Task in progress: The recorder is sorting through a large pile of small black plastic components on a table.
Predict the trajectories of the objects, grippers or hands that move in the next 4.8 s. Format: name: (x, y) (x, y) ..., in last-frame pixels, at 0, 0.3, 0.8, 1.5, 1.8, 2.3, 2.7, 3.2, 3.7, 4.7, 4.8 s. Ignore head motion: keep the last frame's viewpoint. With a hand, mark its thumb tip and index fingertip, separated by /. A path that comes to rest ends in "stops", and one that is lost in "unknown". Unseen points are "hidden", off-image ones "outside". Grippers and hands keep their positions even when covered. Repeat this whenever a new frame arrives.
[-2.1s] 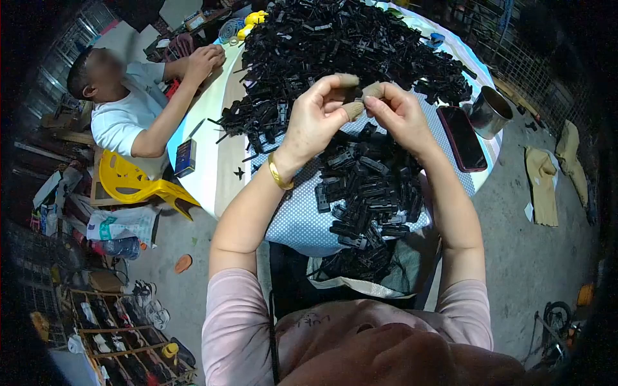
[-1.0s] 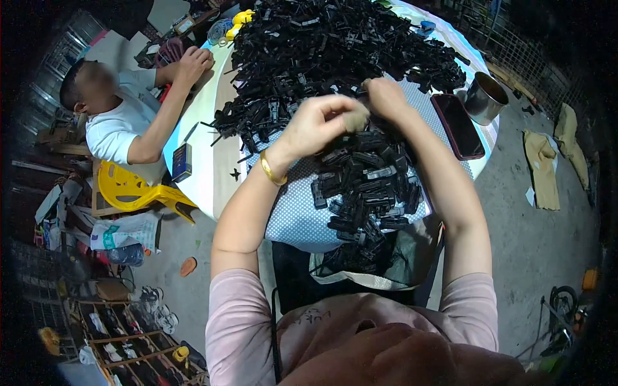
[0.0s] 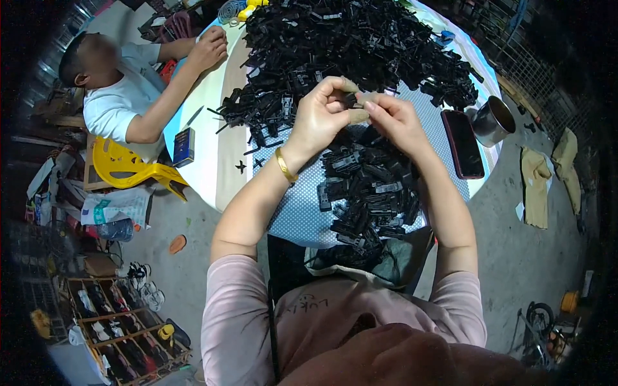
small black plastic component: hidden hidden hidden hidden hidden hidden hidden (379, 82) (351, 96) (341, 102) (342, 99)
left hand: (361, 110)/(355, 88) (363, 115)/(358, 99) (358, 124)/(353, 85) (352, 117)/(357, 109) (351, 99)/(346, 87) (354, 110)/(353, 94) (376, 143)/(379, 122) (351, 103)/(345, 75) (361, 122)/(353, 76) (354, 104)/(349, 97) (355, 106)/(348, 90)
right hand: (366, 104)/(356, 100) (365, 109)/(355, 108) (357, 113)/(359, 106) (365, 111)/(364, 103) (367, 99)/(365, 103) (363, 107)/(362, 113) (402, 79)/(399, 64) (383, 75)/(383, 70) (358, 91)/(357, 87) (357, 99)/(350, 106) (361, 99)/(355, 104)

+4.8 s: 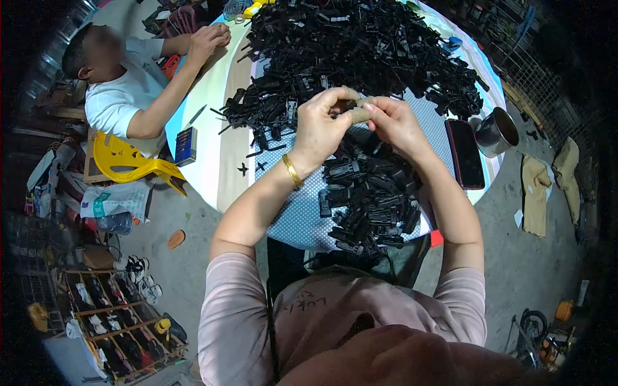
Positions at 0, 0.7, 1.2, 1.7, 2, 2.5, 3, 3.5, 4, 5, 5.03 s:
small black plastic component: (348, 105) (370, 121) (357, 100) (359, 102) (356, 108) hidden hidden hidden hidden hidden hidden
small black plastic component: hidden hidden hidden hidden hidden hidden (401, 85) (369, 124) (356, 101) (342, 86) (341, 92)
left hand: (360, 114)/(354, 97) (360, 122)/(369, 110) (360, 115)/(363, 93) (357, 114)/(355, 97) (359, 113)/(356, 98) (377, 169)/(392, 156) (378, 145)/(388, 129) (360, 120)/(373, 112) (356, 114)/(361, 94) (341, 89)/(340, 80) (337, 87)/(340, 80)
right hand: (366, 106)/(360, 111) (379, 115)/(369, 107) (378, 97)/(375, 101) (368, 108)/(366, 116) (367, 107)/(367, 117) (392, 98)/(393, 86) (404, 86)/(404, 75) (376, 127)/(368, 114) (383, 98)/(381, 92) (367, 107)/(365, 104) (367, 111)/(367, 104)

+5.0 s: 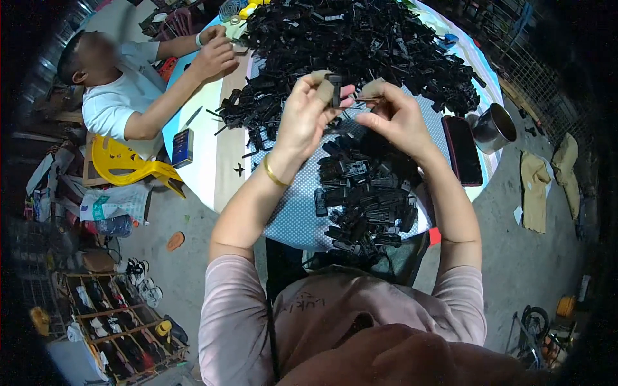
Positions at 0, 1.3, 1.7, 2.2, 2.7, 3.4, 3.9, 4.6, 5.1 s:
small black plastic component: (335, 91) (349, 108) hidden hidden hidden hidden hidden hidden hidden
small black plastic component: hidden hidden hidden (401, 93) (353, 114) (345, 101) (348, 104) (366, 132) (348, 104)
left hand: (331, 86)/(334, 79) (359, 115)/(356, 99) (383, 167)/(389, 133) (374, 139)/(375, 112) (364, 129)/(356, 82) (357, 112)/(355, 90) (358, 115)/(353, 96) (356, 137)/(367, 126) (360, 114)/(350, 93)
right hand: (361, 109)/(362, 103) (359, 108)/(361, 123) (399, 95)/(398, 87) (409, 95)/(410, 93) (361, 120)/(360, 115) (365, 104)/(356, 111) (362, 103)/(361, 104) (376, 129)/(368, 118) (364, 109)/(362, 113)

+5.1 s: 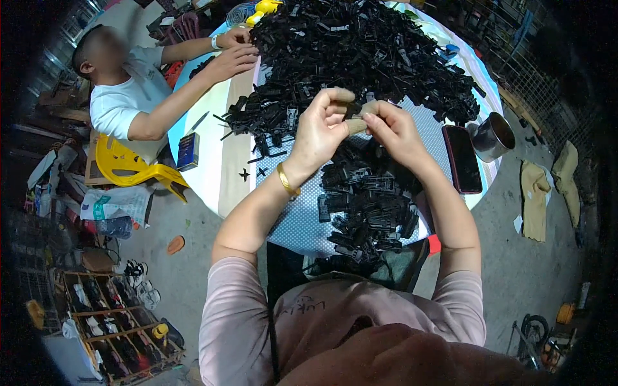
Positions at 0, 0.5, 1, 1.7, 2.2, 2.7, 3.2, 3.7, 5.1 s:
small black plastic component: hidden hidden (401, 86) (375, 111) (347, 106) (349, 111) (351, 108) (352, 113) (352, 116)
left hand: (362, 121)/(354, 101) (357, 121)/(354, 108) (370, 138)/(372, 114) (356, 139)/(360, 129) (352, 121)/(355, 95) (358, 120)/(354, 97) (357, 120)/(357, 97) (354, 117)/(354, 98) (358, 122)/(357, 108)
right hand: (367, 116)/(364, 121) (365, 118)/(364, 131) (400, 89)/(408, 79) (383, 115)/(381, 97) (371, 116)/(367, 108) (364, 113)/(361, 120) (365, 114)/(363, 121) (362, 116)/(360, 123) (361, 117)/(362, 132)

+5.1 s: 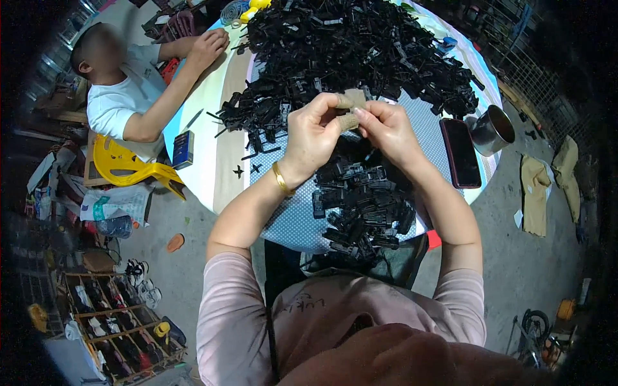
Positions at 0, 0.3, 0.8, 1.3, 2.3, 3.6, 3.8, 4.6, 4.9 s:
small black plastic component: hidden hidden hidden (393, 87) (386, 94) (338, 105) (343, 110) (351, 117) (370, 117)
left hand: (352, 117)/(351, 103) (354, 119)/(354, 103) (364, 143)/(373, 125) (360, 153)/(373, 141) (347, 118)/(344, 118) (350, 120)/(352, 101) (356, 121)/(352, 99) (354, 125)/(347, 89) (346, 132)/(356, 98)
right hand: (355, 112)/(356, 127) (384, 88)/(383, 89) (388, 95)/(393, 85) (391, 88)/(396, 87) (388, 97)/(391, 88) (369, 109)/(362, 94) (360, 109)/(355, 115) (350, 128)/(352, 115) (376, 112)/(374, 104)

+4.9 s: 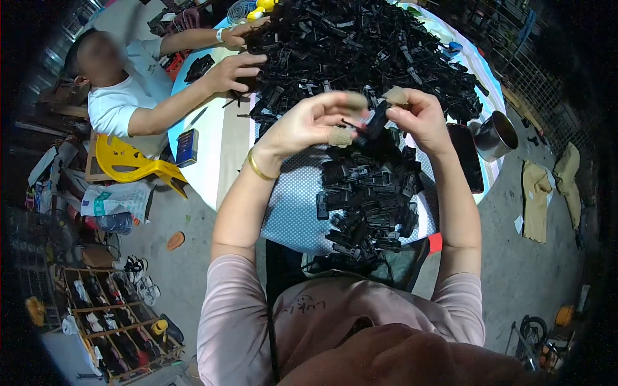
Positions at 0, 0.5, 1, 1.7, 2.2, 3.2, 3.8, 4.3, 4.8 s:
small black plastic component: (377, 120) (361, 111) (354, 110) hidden hidden hidden hidden hidden hidden
small black plastic component: hidden hidden hidden (370, 115) (348, 100) (351, 106) (355, 114) (349, 107) (350, 108)
left hand: (353, 133)/(364, 100) (357, 119)/(358, 111) (361, 119)/(358, 98) (352, 136)/(364, 124) (350, 107)/(347, 90) (359, 120)/(352, 88) (356, 118)/(357, 101) (340, 97)/(351, 84) (359, 121)/(357, 94)
right hand: (383, 114)/(381, 107) (375, 107)/(371, 103) (369, 112)/(364, 116) (378, 112)/(383, 111) (360, 132)/(363, 114) (370, 108)/(367, 112) (365, 113)/(363, 123) (371, 118)/(374, 110) (368, 113)/(365, 118)

